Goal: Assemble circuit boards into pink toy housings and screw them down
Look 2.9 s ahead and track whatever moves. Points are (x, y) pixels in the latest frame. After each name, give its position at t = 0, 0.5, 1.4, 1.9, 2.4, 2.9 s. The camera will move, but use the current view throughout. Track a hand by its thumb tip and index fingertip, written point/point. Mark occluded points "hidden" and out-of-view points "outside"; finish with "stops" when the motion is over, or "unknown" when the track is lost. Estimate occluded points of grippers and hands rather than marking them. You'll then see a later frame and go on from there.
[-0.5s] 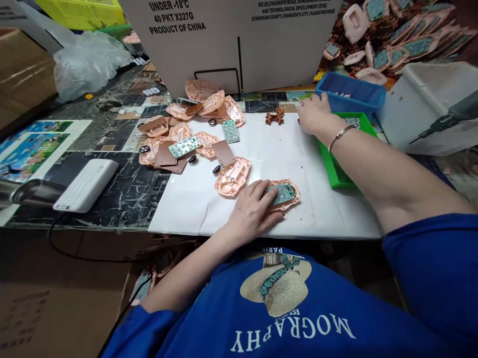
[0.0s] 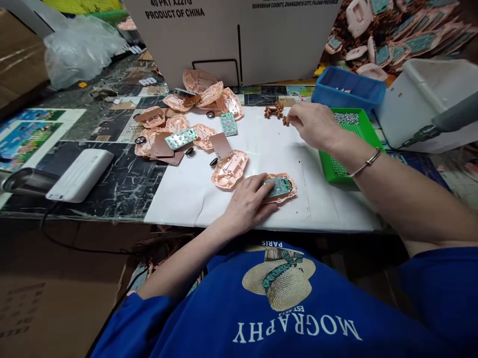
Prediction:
brown plastic antler piece: (287, 120) (283, 120) (291, 189) (309, 175) (293, 183) (289, 185)
left hand: (278, 204)/(277, 184) (277, 204)/(277, 183) (274, 197)/(277, 191) (288, 200)/(287, 178) (276, 201)/(278, 188) (277, 200)/(279, 189)
right hand: (291, 120)/(287, 124) (280, 123)/(276, 123) (305, 181)/(303, 170) (303, 186)/(308, 182) (293, 194)/(298, 193) (289, 194)/(294, 194)

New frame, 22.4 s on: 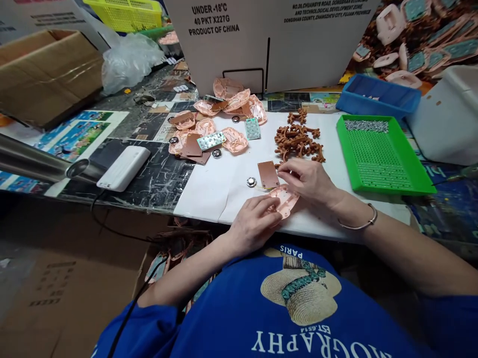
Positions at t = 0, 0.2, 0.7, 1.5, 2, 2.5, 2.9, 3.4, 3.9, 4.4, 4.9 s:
pink toy housing shell: (280, 202) (281, 207) (277, 205) (285, 213) (282, 210) (283, 210) (281, 210) (271, 205) (273, 202) (287, 205) (288, 205)
green circuit board with brown back: (268, 174) (268, 175) (269, 178) (271, 182) (271, 182) (271, 182) (271, 182) (263, 181) (310, 179) (318, 185) (317, 191)
small round black speaker: (251, 182) (252, 183) (277, 167) (320, 203) (300, 210) (295, 211) (295, 211) (294, 206) (294, 201) (299, 202) (294, 201)
left hand: (279, 222)/(281, 218) (282, 230)/(288, 216) (258, 205)/(274, 201) (287, 224)/(280, 218) (284, 224)/(276, 212) (285, 224)/(276, 214) (285, 226)/(276, 214) (301, 229)/(302, 210) (300, 226)/(302, 208) (296, 205)/(291, 201) (294, 208)/(283, 211)
right hand: (277, 173)/(276, 177) (257, 179)/(255, 181) (275, 170)/(263, 168) (322, 203)/(316, 202) (300, 209)/(297, 210) (296, 211)/(292, 211) (298, 212)/(292, 211) (266, 181)/(266, 166) (308, 184)/(314, 188) (314, 190)/(318, 193) (312, 197)/(314, 191)

